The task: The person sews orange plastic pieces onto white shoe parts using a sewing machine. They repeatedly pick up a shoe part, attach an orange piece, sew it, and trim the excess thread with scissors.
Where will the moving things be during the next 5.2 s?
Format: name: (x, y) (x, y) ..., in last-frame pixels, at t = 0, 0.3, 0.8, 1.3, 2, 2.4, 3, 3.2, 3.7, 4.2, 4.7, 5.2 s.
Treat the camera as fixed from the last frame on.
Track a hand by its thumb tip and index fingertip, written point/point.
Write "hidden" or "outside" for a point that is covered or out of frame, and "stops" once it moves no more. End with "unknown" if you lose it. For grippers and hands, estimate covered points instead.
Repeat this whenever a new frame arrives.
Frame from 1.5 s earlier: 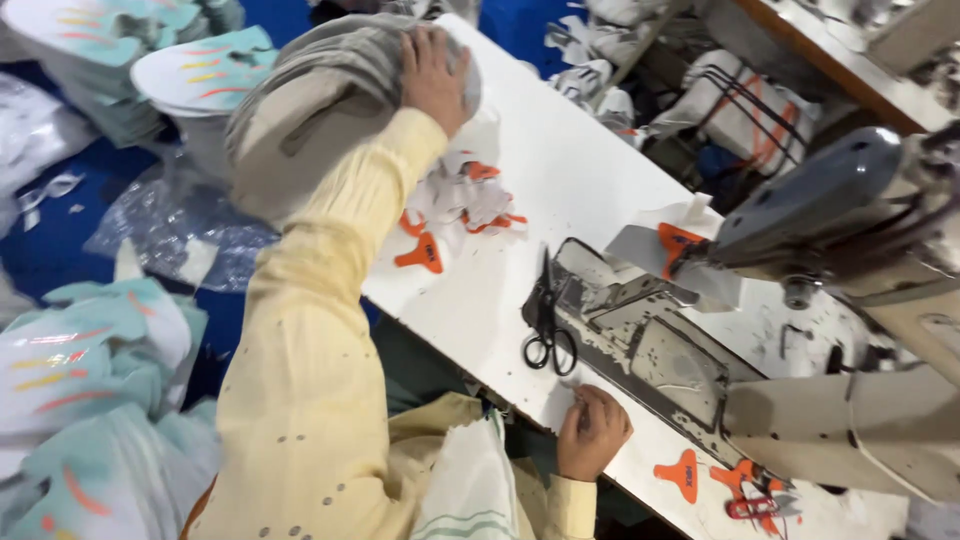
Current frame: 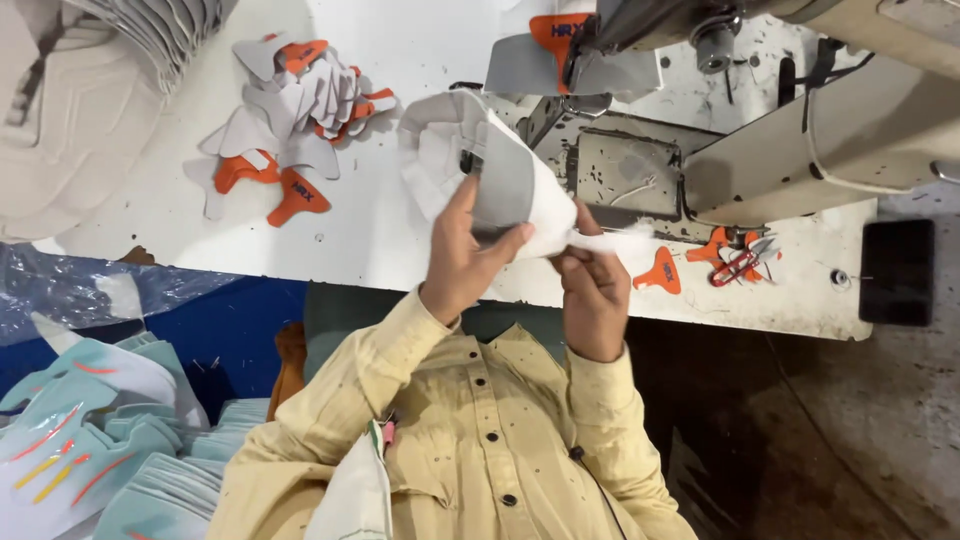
grey and white shoe upper: (487, 172) (493, 171) (500, 166) (495, 165) (492, 165) (492, 166) (488, 168) (489, 175) (494, 174) (503, 160) (499, 157) (495, 160)
orange HRX tab: (298, 197) (298, 197) (298, 197) (298, 197) (298, 197) (298, 197) (298, 197) (298, 197) (303, 206) (504, 220) (511, 208) (515, 213)
left hand: (532, 226)/(512, 178) (524, 221)/(505, 173) (520, 229)/(507, 222) (502, 225)/(500, 226) (506, 221)/(480, 225) (511, 220)/(480, 227) (490, 218)/(466, 222) (346, 196)/(321, 182) (314, 206)/(290, 202) (500, 218)/(493, 201) (512, 206)/(505, 194) (511, 216)/(499, 198)
right hand: (567, 254)/(575, 203) (569, 239)/(557, 211) (557, 236)/(554, 203) (558, 228)/(548, 198) (551, 232)/(544, 202) (557, 231)/(544, 205) (544, 227)/(549, 212) (547, 230)/(553, 214) (551, 226)/(553, 208) (547, 213)/(548, 194) (546, 215)/(546, 194) (535, 221)/(546, 200)

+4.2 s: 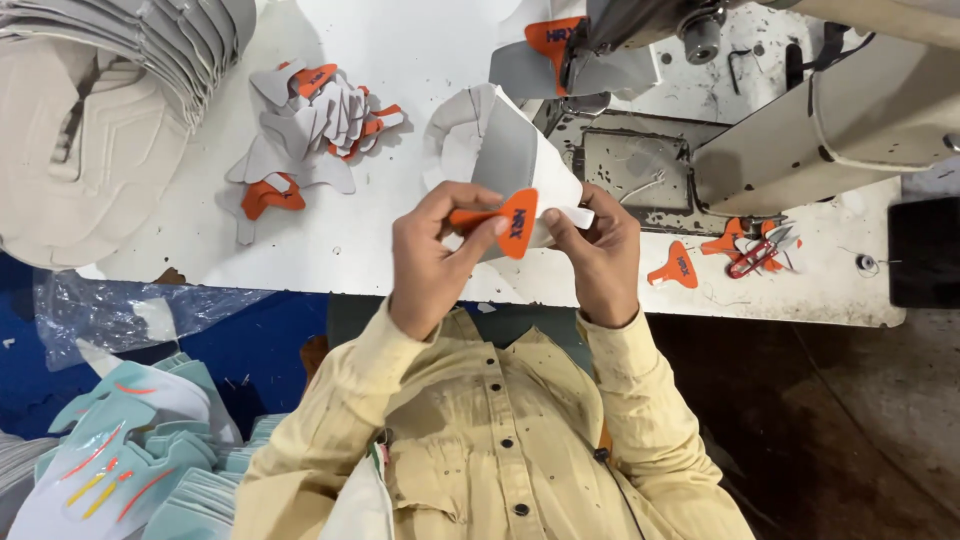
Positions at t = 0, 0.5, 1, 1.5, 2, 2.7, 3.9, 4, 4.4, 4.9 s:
grey and white shoe upper: (502, 162) (498, 159) (497, 162) (477, 186) (565, 281) (554, 147) (551, 117) (550, 114) (548, 111) (551, 91)
orange HRX tab: (507, 222) (514, 209) (518, 214) (480, 236) (546, 303) (551, 143) (545, 111) (544, 109) (540, 89) (537, 70)
left hand: (501, 220)/(493, 203) (513, 207)/(506, 196) (513, 217)/(499, 200) (479, 237)/(470, 214) (545, 316)/(546, 275) (549, 156)/(537, 79) (532, 117)/(518, 28) (527, 110)/(521, 21) (536, 75)/outside (532, 43)/(590, 13)
right hand: (551, 212)/(551, 193) (550, 214)/(549, 193) (539, 220)/(549, 198) (543, 267)/(531, 236) (607, 313)/(557, 292) (617, 183)/(577, 127) (611, 154)/(584, 110) (611, 152)/(585, 108) (594, 157)/(577, 94) (562, 152)/(568, 83)

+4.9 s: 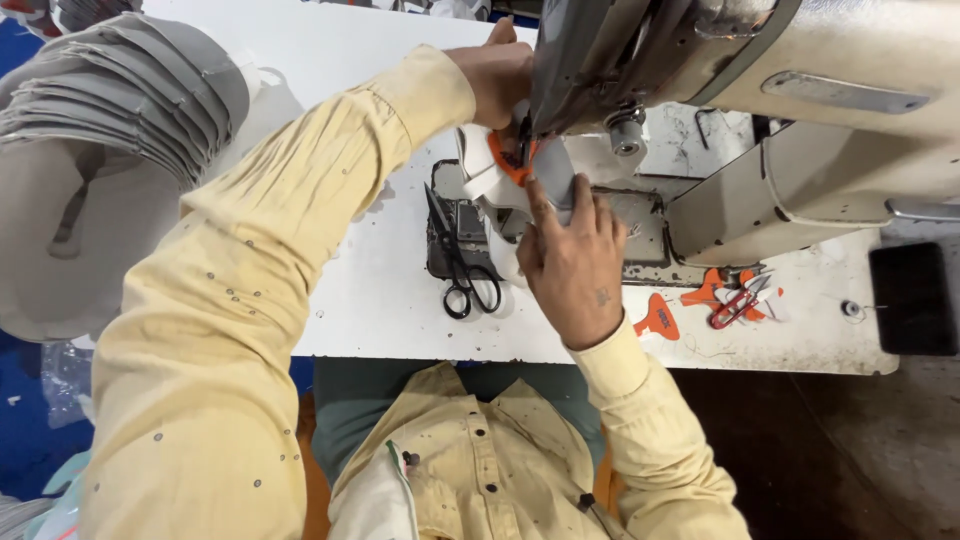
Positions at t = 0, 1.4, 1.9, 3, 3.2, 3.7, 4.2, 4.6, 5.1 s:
grey and white shoe upper with orange tab: (600, 150) (600, 150) (600, 150) (600, 150) (600, 150) (406, 168) (365, 56) hidden hidden
grey and white shoe upper: (525, 172) (497, 187) (510, 199) (502, 189) (505, 205) (505, 205) (505, 205) (504, 197) (503, 188)
orange HRX tab: (510, 159) (492, 143) (504, 190) (495, 170) (496, 183) (496, 183) (496, 183) (491, 180) (491, 162)
black scissors: (459, 264) (459, 264) (459, 264) (434, 302) (431, 307) (453, 316) (466, 288) (463, 302) (463, 302)
left hand: (506, 134)/(555, 110) (492, 158)/(484, 110) (505, 212)/(479, 187) (492, 200)/(461, 187) (412, 240)/(375, 230) (390, 201)/(376, 192) (417, 187)/(345, 126) (511, 190)/(494, 160) (502, 177)/(489, 160)
right hand: (534, 232)/(535, 175) (574, 211)/(538, 162) (565, 139)/(556, 116) (453, 316)/(459, 284) (444, 321)/(454, 275) (458, 344)/(473, 321) (470, 314)/(476, 289) (523, 267)/(519, 229) (525, 252)/(513, 214)

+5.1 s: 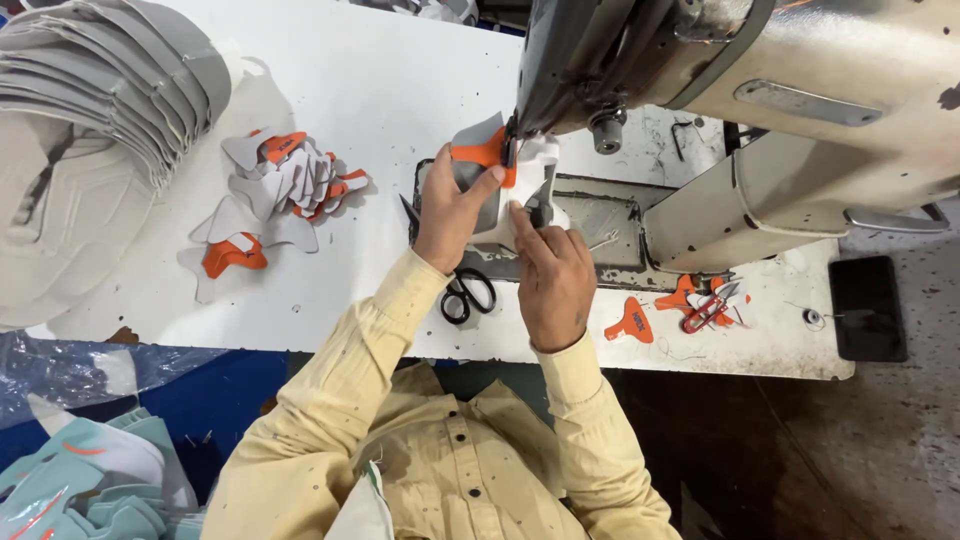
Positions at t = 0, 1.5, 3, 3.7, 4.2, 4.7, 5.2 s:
grey and white shoe upper: (502, 180) (509, 197) (512, 163) (517, 151) (519, 163) stops
orange HRX tab: (492, 154) (500, 196) (506, 152) (501, 137) (513, 147) stops
grey and white shoe upper: hidden hidden hidden hidden hidden (324, 256) (466, 243)
left hand: (502, 169)/(489, 153) (488, 240)/(489, 229) (481, 182)/(493, 167) (484, 178)/(493, 159) (20, 317)/outside (176, 296)/(167, 306) (507, 289)/(483, 256)
right hand: (524, 242)/(513, 203) (530, 238)/(533, 184) (559, 183)/(543, 159) (774, 264)/(837, 227) (588, 328)/(584, 310) (509, 336)/(485, 309) (536, 309)/(535, 287)

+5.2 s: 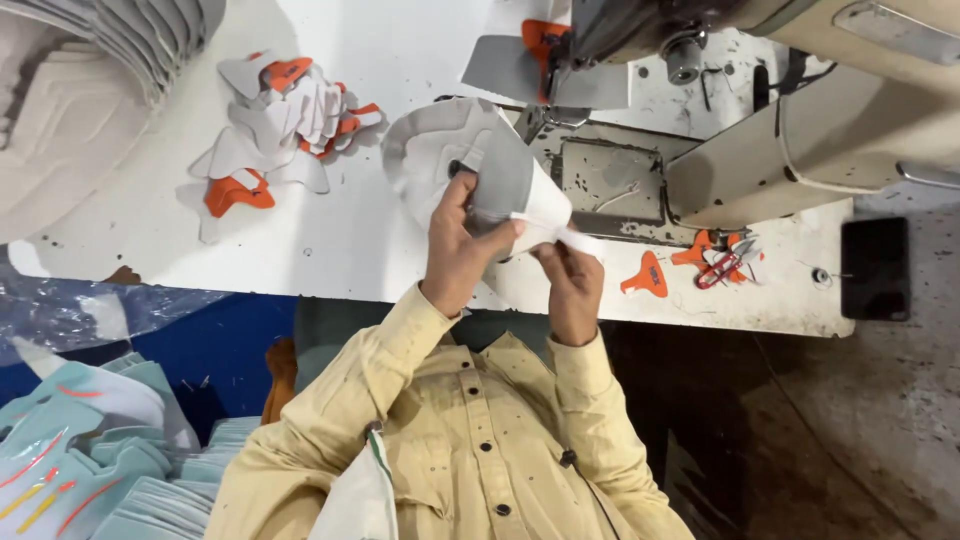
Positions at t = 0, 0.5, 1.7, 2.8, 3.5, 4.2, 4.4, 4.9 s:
orange HRX tab: (235, 193) (235, 193) (235, 193) (246, 197) (250, 216) (467, 239) (480, 228) (507, 213)
left hand: (522, 223)/(497, 186) (540, 238)/(499, 167) (508, 222)/(485, 231) (237, 205)/(208, 199) (219, 209)/(211, 204) (461, 222)/(454, 225) (473, 227)/(470, 219) (503, 215)/(498, 210)
right hand: (546, 250)/(546, 228) (554, 225)/(549, 215) (560, 235)/(537, 223) (540, 232)/(540, 222) (548, 226)/(546, 218) (546, 216)/(542, 216) stops

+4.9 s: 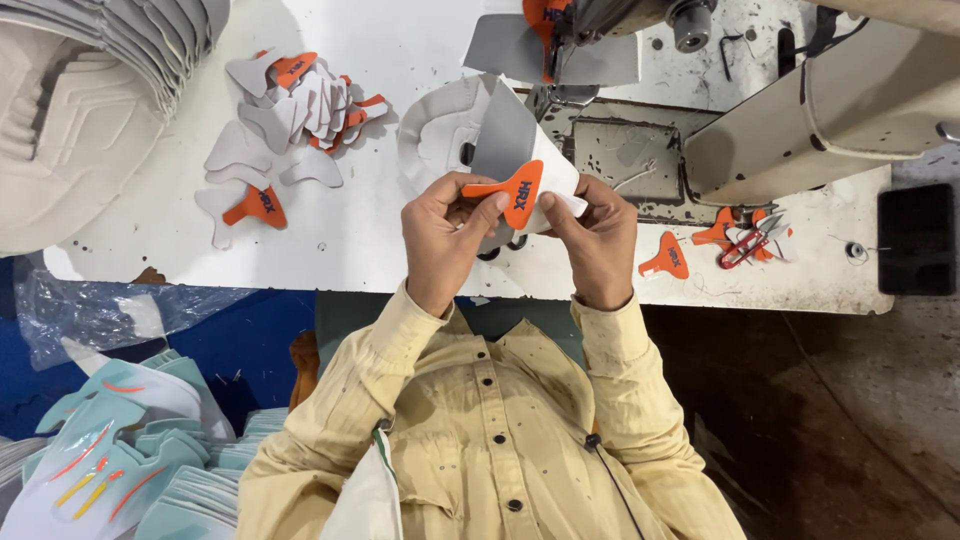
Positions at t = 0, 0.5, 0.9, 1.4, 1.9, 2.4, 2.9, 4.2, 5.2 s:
grey and white shoe upper: (487, 150) (480, 152) (478, 152) (474, 156) (504, 245) (561, 270) (543, 136) (542, 107) (549, 76)
orange HRX tab: (514, 193) (507, 195) (505, 196) (494, 210) (504, 287) (549, 279) (544, 119) (546, 84) (528, 37)
left hand: (505, 196)/(499, 190) (503, 200)/(498, 195) (505, 199)/(498, 193) (491, 210)/(489, 190) (508, 295)/(506, 246) (540, 290)/(539, 231) (536, 130)/(524, 62) (521, 93)/(519, 24) (521, 28)/outside
right hand: (548, 197)/(547, 191) (544, 197)/(542, 191) (545, 198)/(544, 189) (520, 212)/(535, 184) (555, 268)/(588, 213) (606, 306)/(554, 250) (600, 166)/(558, 103) (604, 150)/(577, 102) (541, 137)/(548, 74)

